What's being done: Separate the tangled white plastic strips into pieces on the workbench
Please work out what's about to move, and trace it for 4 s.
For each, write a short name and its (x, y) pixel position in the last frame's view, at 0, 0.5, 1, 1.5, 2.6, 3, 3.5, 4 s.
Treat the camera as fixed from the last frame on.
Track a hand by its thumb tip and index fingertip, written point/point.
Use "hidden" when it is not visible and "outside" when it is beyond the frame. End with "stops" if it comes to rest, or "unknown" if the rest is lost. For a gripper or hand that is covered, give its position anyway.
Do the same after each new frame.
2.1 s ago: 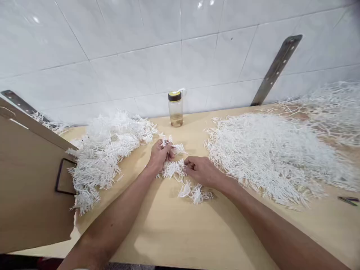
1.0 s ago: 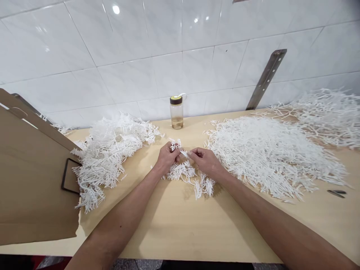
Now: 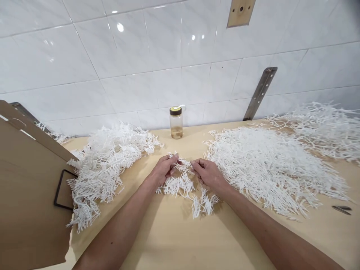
left hand: (181, 155)/(179, 162) (187, 163)/(180, 168) (188, 164)/(181, 168) (186, 157)/(177, 165) (186, 157)/(179, 167) (188, 161)/(180, 167) (188, 160)/(182, 165) (191, 165)/(185, 170)
right hand: (191, 161)/(193, 170) (193, 158)/(195, 168) (194, 158)/(197, 168) (191, 162)/(193, 170) (190, 163)/(193, 169) (191, 163)/(192, 170) (195, 157)/(196, 161) (194, 163)/(192, 166)

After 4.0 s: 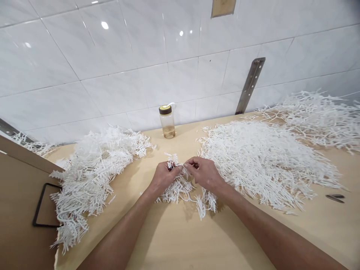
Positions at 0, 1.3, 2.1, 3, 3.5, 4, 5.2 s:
right hand: (186, 164)/(186, 167) (182, 170)/(183, 171) (196, 160)/(195, 166) (187, 168)/(186, 172) (186, 171)/(189, 180) (192, 164)/(192, 171) (187, 166)/(186, 170)

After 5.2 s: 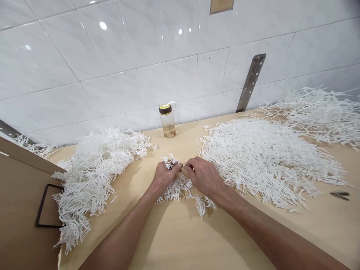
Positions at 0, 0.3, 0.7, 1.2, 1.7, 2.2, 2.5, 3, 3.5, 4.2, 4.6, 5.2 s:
left hand: (184, 163)/(180, 170) (184, 165)/(177, 174) (183, 167)/(178, 173) (185, 170)/(181, 174) (183, 170)/(177, 175) (183, 169)/(180, 174) (184, 170)/(179, 175) (186, 174)/(183, 175) (185, 171)/(181, 174) (182, 175)/(183, 179) (181, 166)/(182, 168) (180, 165)/(182, 170)
right hand: (187, 165)/(186, 170) (189, 165)/(189, 170) (187, 168)/(186, 171) (188, 168)/(188, 174) (188, 166)/(187, 172) (187, 166)/(186, 171) (189, 166)/(189, 172) (189, 168)/(187, 172) (185, 167)/(185, 170) (191, 172)/(190, 177) (203, 155)/(202, 159) (183, 170)/(183, 165)

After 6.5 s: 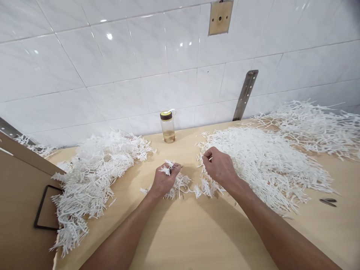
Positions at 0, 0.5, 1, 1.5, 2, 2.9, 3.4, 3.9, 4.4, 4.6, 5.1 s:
left hand: (180, 167)/(181, 167) (180, 168)/(178, 168) (180, 162)/(176, 171) (179, 163)/(171, 174) (182, 171)/(171, 177) (184, 167)/(176, 171) (183, 165)/(174, 175) (182, 166)/(177, 175) (184, 166)/(179, 174) (180, 164)/(174, 172) (181, 165)/(179, 170)
right hand: (207, 158)/(206, 159) (214, 155)/(211, 158) (183, 174)/(183, 178) (187, 167)/(188, 172) (188, 163)/(189, 166) (182, 166)/(185, 173) (185, 169)/(186, 172) (182, 166)/(185, 174) (183, 169)/(186, 171) (183, 169)/(187, 171) (187, 165)/(187, 169)

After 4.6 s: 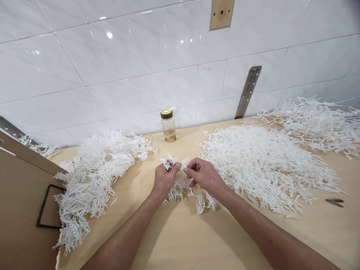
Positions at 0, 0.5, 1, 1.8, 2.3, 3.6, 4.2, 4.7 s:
left hand: (181, 164)/(175, 171) (182, 165)/(180, 169) (181, 166)/(178, 173) (184, 168)/(180, 173) (182, 167)/(177, 172) (185, 166)/(178, 176) (183, 167)/(178, 176) (186, 167)/(181, 179)
right hand: (184, 169)/(188, 171) (188, 165)/(188, 168) (190, 171)/(190, 172) (190, 168)/(190, 170) (191, 167)/(191, 171) (190, 166)/(190, 170) (208, 152)/(207, 151) (190, 167)/(189, 170)

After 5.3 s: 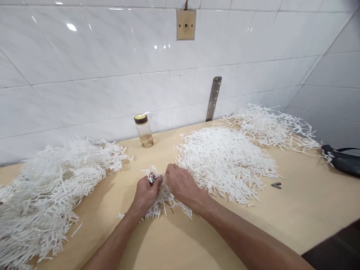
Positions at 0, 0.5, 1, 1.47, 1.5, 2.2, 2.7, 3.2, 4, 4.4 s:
right hand: (173, 176)/(169, 177) (184, 156)/(183, 156) (167, 174)/(167, 179) (166, 181)/(167, 180) (166, 182)/(167, 180) (164, 180)/(168, 180) (166, 179)/(169, 183) (170, 172)/(168, 176) (166, 179)/(167, 181) (163, 177)/(165, 181)

